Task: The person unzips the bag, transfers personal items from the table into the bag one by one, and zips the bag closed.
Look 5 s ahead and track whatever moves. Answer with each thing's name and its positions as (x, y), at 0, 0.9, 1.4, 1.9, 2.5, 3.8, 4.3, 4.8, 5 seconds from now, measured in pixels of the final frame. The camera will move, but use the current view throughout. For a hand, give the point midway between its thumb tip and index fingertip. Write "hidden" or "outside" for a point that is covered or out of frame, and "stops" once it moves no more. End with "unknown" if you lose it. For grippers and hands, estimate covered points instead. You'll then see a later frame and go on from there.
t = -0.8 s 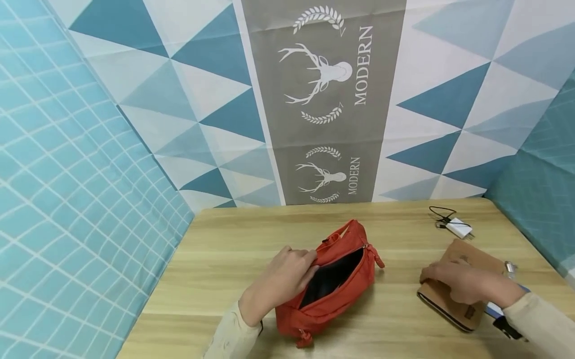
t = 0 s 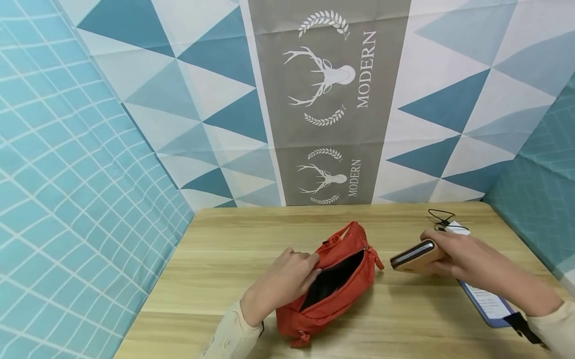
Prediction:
red waist bag: (329, 282) (327, 283) (326, 282) (329, 283) (331, 280) (340, 288) (338, 286) (336, 282) (335, 282)
brown zip wallet: (429, 253) (372, 244) (365, 251) (357, 259) (344, 295) (352, 270) (341, 273) (331, 276) (331, 274)
left hand: (312, 275) (311, 275) (309, 271) (315, 275) (315, 276) (317, 294) (307, 297) (295, 298) (292, 300)
right hand: (425, 261) (391, 236) (388, 236) (366, 251) (344, 297) (354, 268) (345, 269) (337, 275) (336, 274)

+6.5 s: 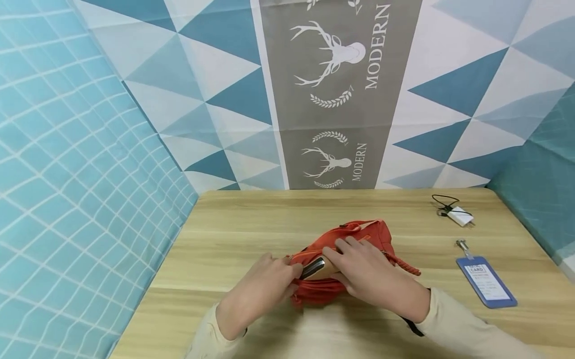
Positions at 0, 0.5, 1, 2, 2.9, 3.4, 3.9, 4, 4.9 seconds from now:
red waist bag: (341, 264) (343, 264) (343, 263) (349, 257) (345, 267) (354, 269) (339, 253) (339, 252) (335, 248)
brown zip wallet: (323, 268) (328, 275) (322, 272) (361, 259) (364, 259) (384, 267) (363, 246) (361, 247) (345, 238)
left hand: (289, 287) (288, 277) (286, 284) (298, 275) (322, 277) (326, 277) (319, 259) stops
right hand: (326, 270) (327, 279) (324, 272) (315, 280) (331, 303) (353, 301) (343, 290) (345, 282) (454, 199)

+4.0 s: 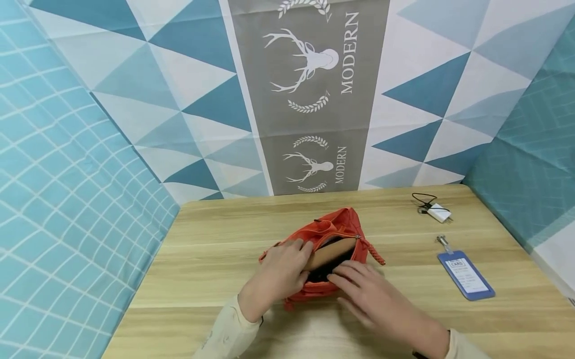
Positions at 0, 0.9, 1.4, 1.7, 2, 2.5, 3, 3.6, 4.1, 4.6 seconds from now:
red waist bag: (323, 256) (319, 253) (314, 253) stops
brown zip wallet: (330, 252) (308, 253) stops
white charger with black cable: (438, 212) (434, 213) (430, 213) (430, 212) (428, 206) (409, 192) (368, 209) (321, 252) (327, 256) (330, 263)
left hand: (303, 265) (301, 264) (310, 270) (313, 275) (324, 280) (326, 281) (327, 281) (326, 287) (329, 289) (324, 287)
right hand: (329, 287) (432, 197) (434, 214) (431, 215) (425, 210) (405, 194) (368, 212) (316, 252) (323, 260) (341, 260)

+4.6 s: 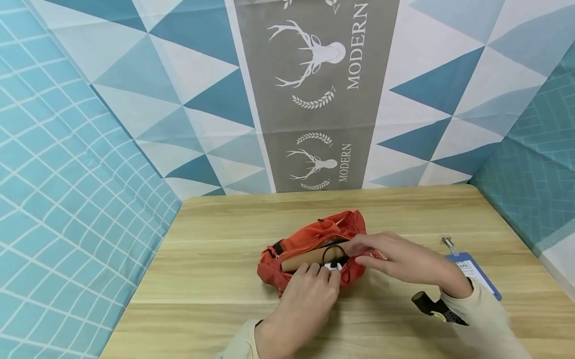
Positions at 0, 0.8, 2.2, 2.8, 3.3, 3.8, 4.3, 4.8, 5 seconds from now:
red waist bag: (313, 253) (313, 252) (316, 256) (316, 256) (318, 256) (317, 255) (322, 261) (325, 264) (322, 266)
left hand: (327, 288) (323, 285) (332, 295) (330, 294) (331, 294) (330, 288) (320, 278) (346, 289) (349, 285)
right hand: (345, 261) (333, 273) (333, 268) (338, 271) (355, 251) (357, 251) (357, 254) (350, 257) (342, 258)

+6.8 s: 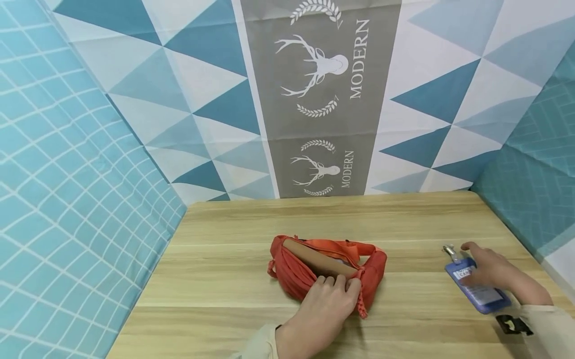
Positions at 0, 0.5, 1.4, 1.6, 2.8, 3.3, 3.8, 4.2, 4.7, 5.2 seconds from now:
red waist bag: (327, 270) (328, 267) (324, 269) (323, 269) (328, 269) (329, 268) (332, 275) (334, 277) (333, 274) (353, 260)
blue ID badge holder: (477, 284) (452, 265) (331, 243) (326, 248) hidden hidden hidden hidden hidden hidden
left hand: (344, 298) (346, 290) (340, 289) (338, 291) (347, 289) (364, 287) (337, 258) (316, 239) (270, 224) (269, 235)
right hand: (462, 267) (446, 245) (334, 233) (324, 239) (357, 259) (360, 272) (361, 279) (366, 281) (379, 285) (401, 266)

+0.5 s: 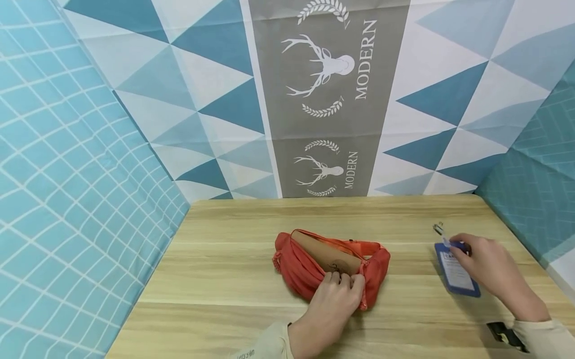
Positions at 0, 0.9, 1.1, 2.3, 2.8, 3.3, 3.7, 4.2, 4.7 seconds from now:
red waist bag: (331, 267) (327, 269) (326, 269) (331, 269) (331, 269) (335, 275) (337, 277) (336, 274) (356, 261)
blue ID badge holder: (456, 268) (335, 243) (330, 248) hidden hidden hidden hidden hidden hidden
left hand: (348, 291) (343, 290) (341, 291) (350, 290) (367, 289) (340, 258) (320, 239) (274, 223) (272, 234)
right hand: (449, 248) (338, 233) (327, 239) (360, 259) (363, 273) (364, 280) (369, 282) (382, 286) (405, 268)

